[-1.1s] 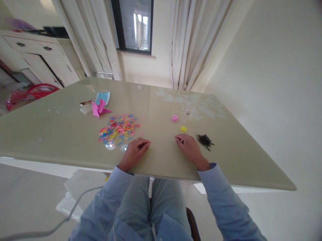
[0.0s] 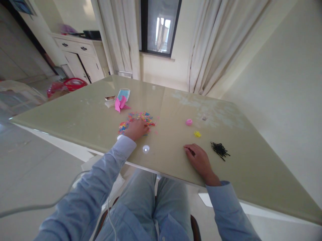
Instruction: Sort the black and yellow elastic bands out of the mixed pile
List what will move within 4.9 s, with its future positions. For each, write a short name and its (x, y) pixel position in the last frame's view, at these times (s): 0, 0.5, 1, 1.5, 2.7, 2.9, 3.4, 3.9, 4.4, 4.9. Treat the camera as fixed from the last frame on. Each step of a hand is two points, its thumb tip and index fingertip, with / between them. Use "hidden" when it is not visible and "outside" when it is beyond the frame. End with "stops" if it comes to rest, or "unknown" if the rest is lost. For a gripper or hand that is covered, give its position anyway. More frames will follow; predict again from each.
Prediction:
yellow elastic band: hidden hidden (148, 123) (159, 133) (197, 131) (197, 132) hidden hidden hidden hidden
right hand: (187, 148)/(183, 149) (186, 148)/(183, 149) (186, 149)/(184, 149) (186, 148)/(183, 148) (182, 152)/(180, 151) (182, 153)/(180, 152) (183, 152)/(180, 150) (182, 146)/(179, 145) (155, 121)/(152, 121) (151, 120)/(150, 122)

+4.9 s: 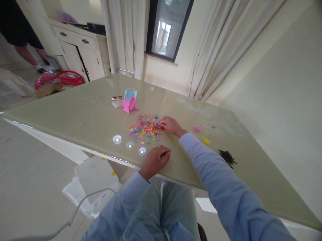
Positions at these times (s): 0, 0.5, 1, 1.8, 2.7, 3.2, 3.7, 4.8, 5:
yellow elastic band: hidden (164, 127) (192, 134) (216, 149) hidden hidden hidden hidden hidden
yellow elastic band: hidden hidden hidden hidden hidden hidden hidden (162, 126) (173, 131)
left hand: (169, 153)/(172, 154) (168, 152)/(171, 153) (168, 151)/(169, 152) (168, 150)/(167, 151) (168, 152)/(167, 152) (164, 145)/(164, 145) (155, 131)/(156, 133) (163, 129)/(161, 133) (172, 132)/(170, 137)
right hand: (161, 124)/(160, 126) (166, 127)/(165, 127) (193, 137)/(191, 136) (217, 153)/(214, 151) (211, 150)/(208, 148) (206, 159)/(203, 159) stops

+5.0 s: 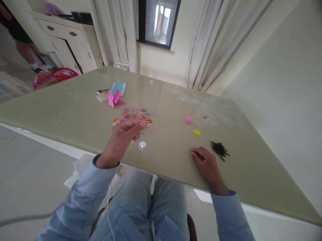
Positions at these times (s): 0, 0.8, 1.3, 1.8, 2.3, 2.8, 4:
yellow elastic band: (148, 123) (190, 138) (200, 134) hidden hidden hidden hidden
left hand: (145, 124)/(144, 130) (188, 141)/(189, 144) (200, 135)/(200, 137) (194, 138)/(196, 137) (154, 140)/(155, 142) (152, 141)/(155, 142) (152, 141)/(155, 142)
right hand: (193, 152)/(191, 153) (192, 153)/(189, 153) (191, 154)/(188, 154) (191, 154)/(188, 153) (192, 151)/(189, 150) (152, 124)/(149, 125) (148, 118)/(148, 121)

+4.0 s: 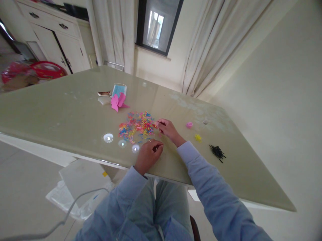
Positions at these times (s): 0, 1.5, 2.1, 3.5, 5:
yellow elastic band: (156, 125) (200, 138) hidden hidden hidden
yellow elastic band: hidden hidden hidden (182, 146) (202, 138)
left hand: (161, 146)/(163, 147) (162, 144)/(161, 145) (162, 145)/(161, 146) (185, 148)/(178, 151) (200, 138)/(200, 142)
right hand: (155, 123)/(155, 126) (203, 137)/(200, 138) (188, 151)/(184, 152) (187, 151)/(184, 152) (183, 159)/(183, 162)

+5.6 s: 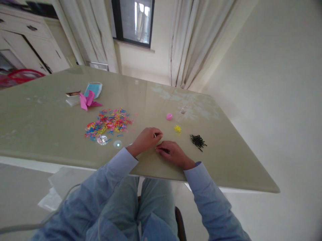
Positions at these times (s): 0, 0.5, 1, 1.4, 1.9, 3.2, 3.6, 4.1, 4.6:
yellow elastic band: hidden hidden hidden hidden hidden (117, 126) (141, 136) (175, 131) (180, 131)
left hand: (161, 135)/(163, 138) (134, 146)/(137, 147) (134, 147)/(138, 148) (134, 148)/(137, 150) (133, 146)/(137, 148) (132, 146)/(136, 147) (131, 145)/(134, 147) stops
right hand: (158, 150)/(156, 151) (156, 144)/(154, 145) (122, 132)/(120, 131) (120, 130)/(120, 132) (120, 131)/(120, 131) (119, 125)/(124, 129) (144, 135)/(147, 140) (178, 130)/(178, 135) (183, 131)/(181, 133)

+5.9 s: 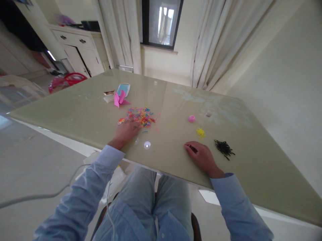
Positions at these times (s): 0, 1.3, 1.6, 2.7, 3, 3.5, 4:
yellow elastic band: hidden hidden (136, 122) (178, 149) (199, 138) (203, 132) hidden
left hand: (141, 126)/(141, 127) (136, 121)/(136, 123) (136, 121)/(136, 123) (177, 145)/(178, 145) (198, 136)/(198, 138) (202, 131)/(202, 134) (185, 134)/(186, 135)

